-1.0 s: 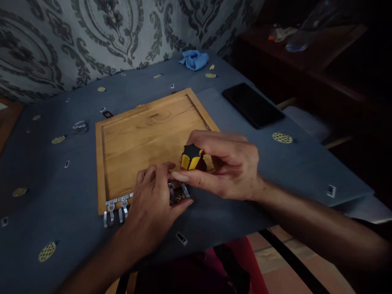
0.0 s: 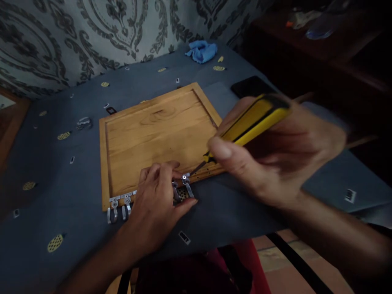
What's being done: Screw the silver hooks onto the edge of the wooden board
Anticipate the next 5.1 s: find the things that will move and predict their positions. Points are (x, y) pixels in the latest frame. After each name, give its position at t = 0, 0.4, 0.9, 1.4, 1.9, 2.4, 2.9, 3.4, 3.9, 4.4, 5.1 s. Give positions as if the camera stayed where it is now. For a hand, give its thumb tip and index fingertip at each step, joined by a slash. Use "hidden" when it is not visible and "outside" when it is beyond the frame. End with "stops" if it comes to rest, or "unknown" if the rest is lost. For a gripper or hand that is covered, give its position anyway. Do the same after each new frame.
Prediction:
yellow and black screwdriver: (240, 133) (202, 151) (195, 157) (192, 166) (196, 164) (212, 147) (193, 157) (184, 162) (196, 146) (190, 155) (189, 167)
left hand: (185, 194)/(181, 169) (185, 191)/(183, 172) (184, 191)/(181, 171) (186, 191)/(177, 178) (187, 190)/(180, 171) (185, 190)/(179, 174) (184, 191)/(180, 175) (186, 192)/(177, 178) (185, 191)/(178, 175) (187, 191)/(177, 175) (186, 192)/(174, 179)
right hand: (200, 140)/(235, 155) (175, 165)/(209, 168) (174, 176)/(184, 168) (175, 189)/(203, 178) (172, 183)/(203, 177) (183, 167)/(222, 167) (170, 174)/(200, 170) (177, 181)/(191, 180) (186, 163)/(206, 169) (180, 174)/(210, 172) (185, 184)/(202, 183)

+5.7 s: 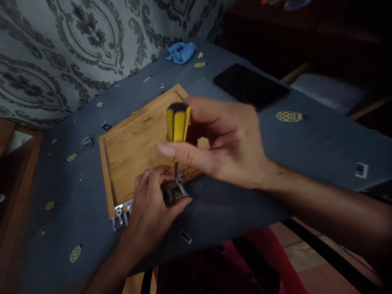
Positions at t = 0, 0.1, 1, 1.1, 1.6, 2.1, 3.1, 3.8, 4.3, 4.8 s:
yellow and black screwdriver: (178, 131) (167, 147) (163, 162) (164, 164) (161, 167) (164, 160) (163, 153) (164, 155) (164, 157) (163, 165)
right hand: (151, 158)/(189, 152) (149, 167)/(180, 162) (152, 178)/(181, 169) (153, 180)/(180, 170) (154, 188)/(179, 183) (150, 177)/(181, 173) (151, 169)/(181, 167) (151, 172)/(180, 168) (152, 173)/(184, 171) (152, 184)/(184, 174)

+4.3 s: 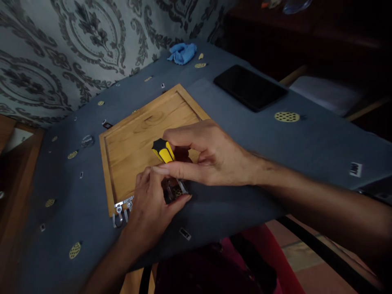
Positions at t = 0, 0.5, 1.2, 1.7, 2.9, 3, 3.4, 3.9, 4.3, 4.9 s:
yellow and black screwdriver: (165, 153) (164, 161) (165, 164) (181, 128) (187, 170) (184, 171) (181, 180) (183, 177) (179, 180) (182, 181)
right hand: (153, 169)/(184, 166) (154, 179)/(185, 170) (158, 185)/(185, 175) (156, 152)/(182, 150) (172, 181)/(170, 180) (167, 184)/(166, 179) (169, 193)/(160, 189) (168, 191)/(163, 182) (164, 188)/(163, 182) (160, 179)/(170, 180)

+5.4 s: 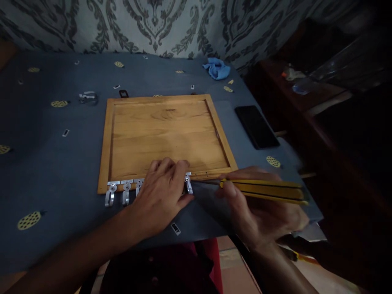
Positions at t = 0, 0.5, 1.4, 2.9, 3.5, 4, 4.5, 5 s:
yellow and black screwdriver: (254, 189) (259, 198) (276, 196) (229, 165) (215, 156) (221, 160) (228, 161) (218, 160)
right hand: (225, 181)/(229, 199) (223, 186)/(231, 189) (236, 185)/(267, 187) (203, 170)/(211, 175) (198, 166)/(198, 169) (200, 165)/(204, 169) (207, 163)/(209, 167) (196, 168)/(201, 165)

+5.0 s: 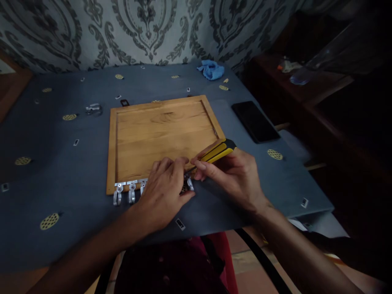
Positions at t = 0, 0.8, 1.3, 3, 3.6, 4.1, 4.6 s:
yellow and black screwdriver: (212, 155) (246, 153) (226, 159) hidden (209, 162) (281, 164) (248, 162)
right hand: (191, 164)/(197, 161) (214, 148)/(216, 156) (198, 161)/(205, 164) unknown

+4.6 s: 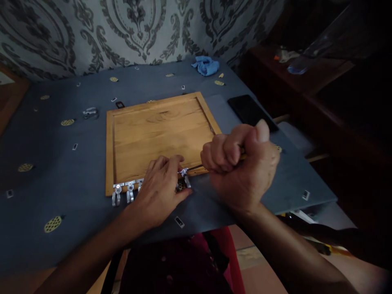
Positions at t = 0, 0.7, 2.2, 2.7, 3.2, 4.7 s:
yellow and black screwdriver: (233, 157) (212, 159) (201, 162) (216, 165) (202, 162) (179, 161)
right hand: (290, 107)/(240, 167) (249, 124)/(216, 169) (208, 112)/(217, 169) (232, 114)/(233, 173) (211, 120)/(215, 168) (178, 148)/(189, 176)

